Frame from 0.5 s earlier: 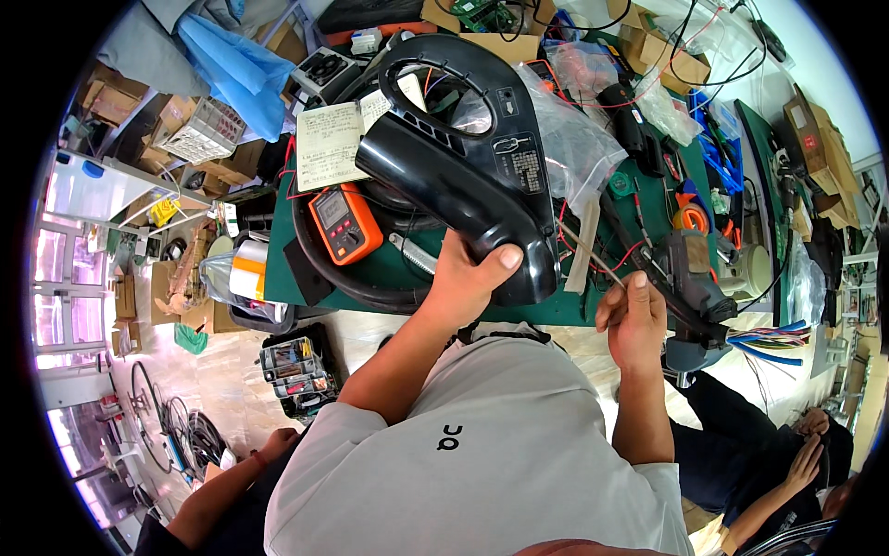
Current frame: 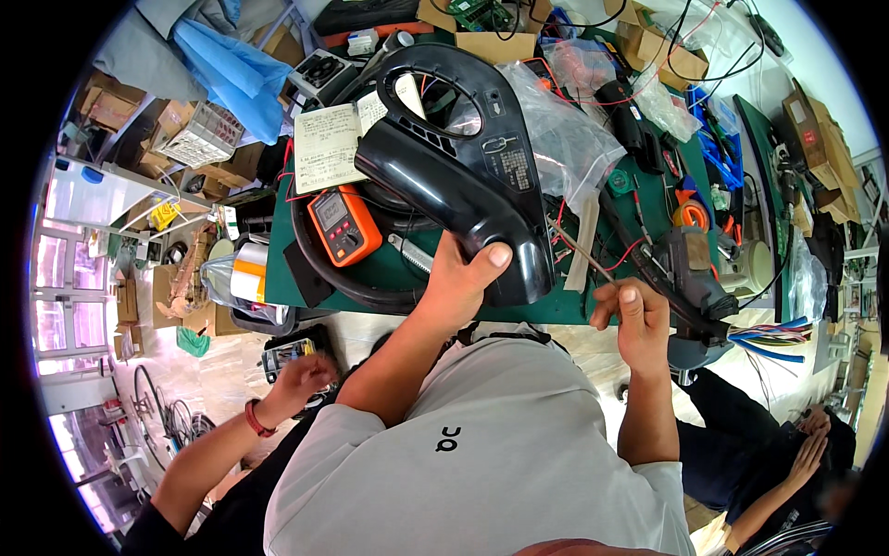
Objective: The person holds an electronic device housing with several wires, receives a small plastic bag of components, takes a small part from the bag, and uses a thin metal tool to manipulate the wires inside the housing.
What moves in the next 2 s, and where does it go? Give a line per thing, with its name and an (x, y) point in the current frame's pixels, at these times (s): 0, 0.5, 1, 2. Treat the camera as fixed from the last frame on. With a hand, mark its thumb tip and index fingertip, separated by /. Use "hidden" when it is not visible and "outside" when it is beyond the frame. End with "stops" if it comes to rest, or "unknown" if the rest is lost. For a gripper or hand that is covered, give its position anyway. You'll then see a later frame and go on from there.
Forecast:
black plastic device housing: (460, 172) (469, 176) (471, 179) (219, 169)
thin metal file tool: (588, 257) (593, 259) (577, 255) (646, 260)
left hand: (505, 246)/(504, 217) (509, 243)/(513, 211) (489, 241)/(496, 216) (307, 181)/(336, 169)
right hand: (628, 284)/(602, 297) (615, 291)/(612, 287) (609, 285)/(602, 292) (677, 306)/(658, 320)

